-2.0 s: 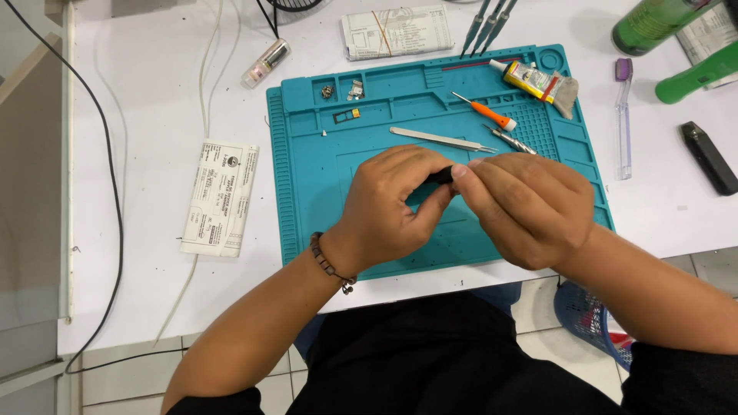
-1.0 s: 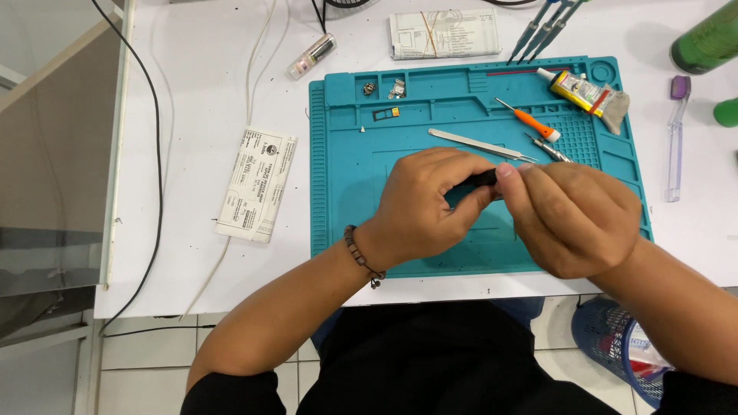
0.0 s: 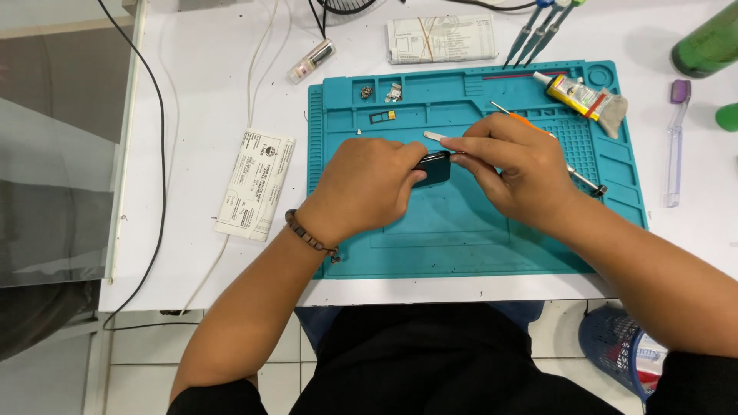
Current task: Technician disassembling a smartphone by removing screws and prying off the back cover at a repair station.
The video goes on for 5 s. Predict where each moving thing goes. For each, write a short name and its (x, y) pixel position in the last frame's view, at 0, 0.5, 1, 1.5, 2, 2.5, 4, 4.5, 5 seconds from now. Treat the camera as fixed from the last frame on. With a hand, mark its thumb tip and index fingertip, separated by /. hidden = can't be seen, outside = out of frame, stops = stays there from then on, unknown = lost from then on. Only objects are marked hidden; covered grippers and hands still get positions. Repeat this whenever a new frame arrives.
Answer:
black smartphone body: (430, 171) (436, 172) (438, 173) (438, 177) (440, 174) (450, 155) (439, 166) (444, 173) (439, 174)
left hand: (421, 173)/(407, 173) (423, 177)/(412, 176) (423, 179)/(410, 180) (425, 178)/(410, 178) (426, 179)/(412, 178) (434, 164)/(435, 151) (435, 177)/(424, 175) (435, 183)/(424, 180) (434, 182)/(416, 183)
right hand: (458, 155)/(445, 141) (461, 157)/(448, 148) (459, 159)/(448, 154) (472, 158)/(447, 153) (469, 160)/(446, 148) (499, 140)/(487, 134) (473, 153)/(468, 157) (485, 148)/(465, 160) (453, 170)/(452, 160)

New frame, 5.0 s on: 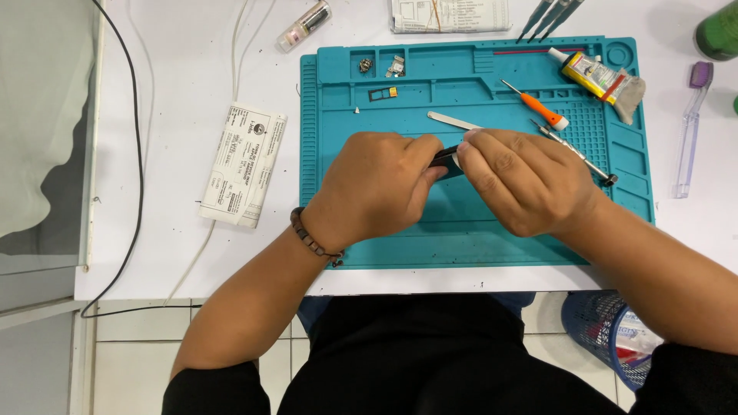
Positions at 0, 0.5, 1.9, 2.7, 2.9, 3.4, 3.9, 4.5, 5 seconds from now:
black smartphone body: (445, 163) (447, 171) (371, 190) (459, 161) (461, 158) (390, 128) (440, 135) (469, 138) (468, 143)
black phone back cover: hidden hidden hidden hidden hidden (381, 120) (438, 119) (461, 138) (449, 143)
white plastic prying pick: (457, 160) (468, 159) (374, 188) (336, 193) (336, 192) (488, 180) (506, 181) stops
left hand: (440, 170)/(420, 172) (431, 182)/(432, 158) (380, 196)/(379, 190) (367, 187)/(357, 196) (368, 188)/(357, 198) (362, 166)/(359, 152) (414, 181)/(406, 170) (473, 189)/(479, 86) (455, 187)/(455, 92)
right hand: (466, 160)/(464, 149) (488, 154)/(472, 147) (381, 179)/(379, 174) (346, 188)/(352, 184) (345, 184)/(349, 182) (488, 168)/(486, 157) (466, 134)/(471, 77) (453, 185)/(471, 100) (449, 189)/(469, 98)

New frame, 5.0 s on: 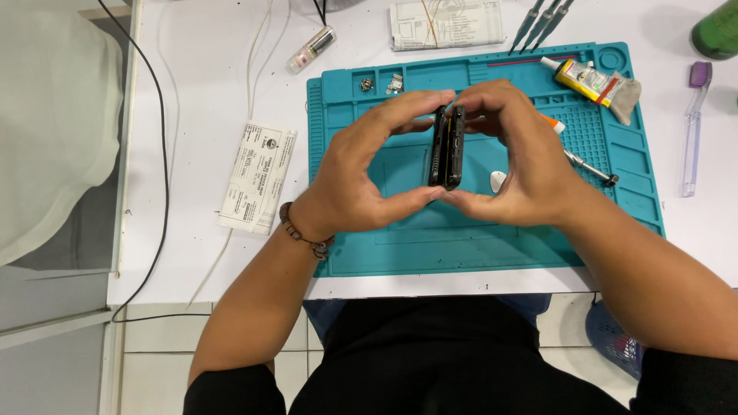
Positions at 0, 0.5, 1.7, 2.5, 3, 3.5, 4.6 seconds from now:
black smartphone body: (455, 148) (457, 181) (422, 121) (424, 123) (422, 124) (445, 117) (434, 133)
black phone back cover: (438, 148) (433, 166) (458, 167) (418, 155) (395, 148) (399, 140) (405, 164)
left hand: (445, 188)/(437, 101) (402, 141)/(404, 77) (388, 129)/(390, 62) (374, 125)/(391, 75) (359, 111)/(379, 71) (346, 106)/(369, 72) (380, 113)/(370, 89)
right hand: (443, 192)/(457, 107) (441, 218)/(462, 150) (422, 182)/(445, 99) (420, 179)/(451, 103) (431, 177)/(440, 107) (463, 148)/(436, 108) (477, 155)/(434, 136)

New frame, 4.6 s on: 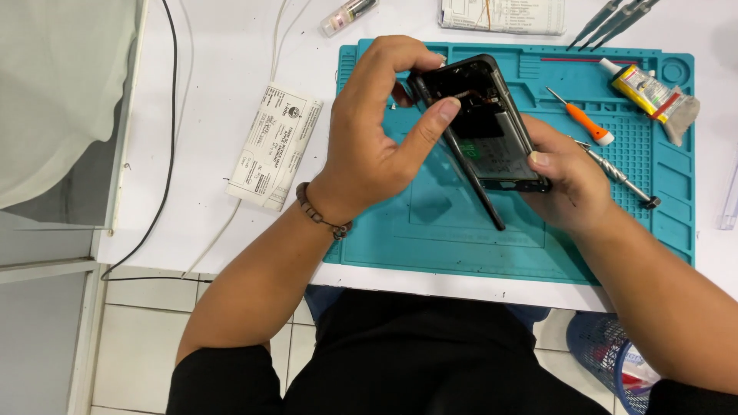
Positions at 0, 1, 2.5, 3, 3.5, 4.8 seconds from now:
black smartphone body: (484, 127) (478, 139) (481, 127) (481, 126) (457, 155) (461, 223)
black phone back cover: (464, 161) (439, 183) (441, 169) (448, 171) (432, 191) (457, 160)
left hand: (446, 99)/(439, 68) (426, 87)/(437, 89) (404, 77)/(411, 85) (411, 93)/(415, 100) (368, 164)/(373, 163) (410, 196)/(414, 202)
right hand: (532, 159)/(481, 130) (510, 168)/(462, 132) (519, 141)/(462, 130) (524, 137)/(464, 129) (497, 165)/(455, 162) (472, 240)/(465, 228)

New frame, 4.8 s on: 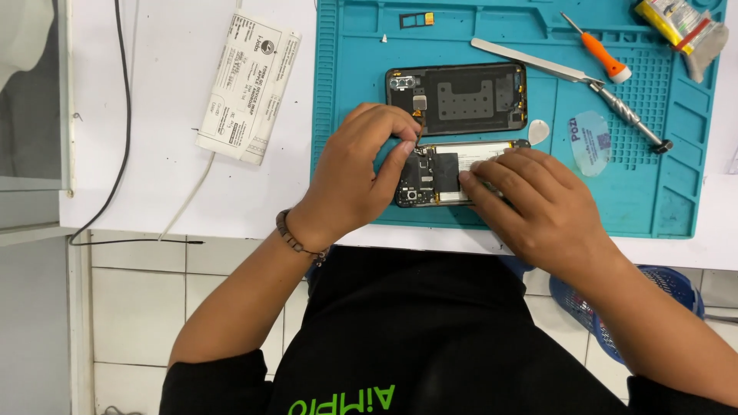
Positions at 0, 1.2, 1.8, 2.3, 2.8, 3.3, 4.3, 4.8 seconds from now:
silver metal screwdriver: (628, 115) (628, 115) (628, 115) (628, 115) (634, 105) (634, 114) (639, 179) (619, 188)
left hand: (404, 141)/(409, 148) (375, 138)/(371, 146) (379, 138)/(377, 146) (378, 137)/(378, 144) (386, 142)/(376, 150) (426, 177)/(419, 170) (430, 182)/(424, 169) (428, 164)/(426, 160)
right hand: (472, 190)/(465, 177) (574, 160)/(574, 143) (633, 154)/(648, 132) (605, 119)/(619, 104) (629, 135)/(652, 116) unknown

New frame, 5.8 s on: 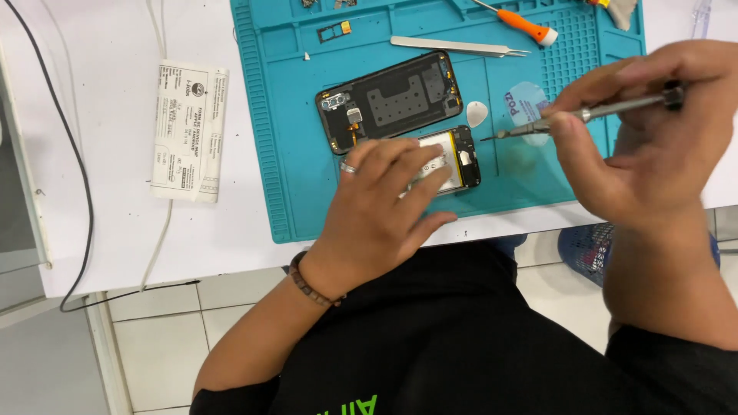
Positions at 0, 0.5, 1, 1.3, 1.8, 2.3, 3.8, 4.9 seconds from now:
black phone back cover: (389, 101) (389, 101) (389, 101) (389, 101) (389, 101) (389, 101) (389, 101) (402, 157)
silver metal screwdriver: (588, 114) (534, 124) (523, 127) (513, 140) (511, 139) (505, 133) (605, 107) (581, 120)
left hand: (456, 213)/(448, 169) (458, 204)/(467, 179) (455, 201)/(467, 178) (458, 202)/(465, 179) (458, 202)/(466, 179) (459, 206)/(466, 178) (327, 143)/(315, 96) (331, 188)/(346, 163)
right hand: (556, 110)/(624, 83) (508, 131)/(538, 96) (504, 136)/(526, 107) (471, 153)/(528, 127) (490, 138)/(514, 122) (486, 134)/(503, 113) (603, 110)/(623, 105) (460, 149)/(445, 133)

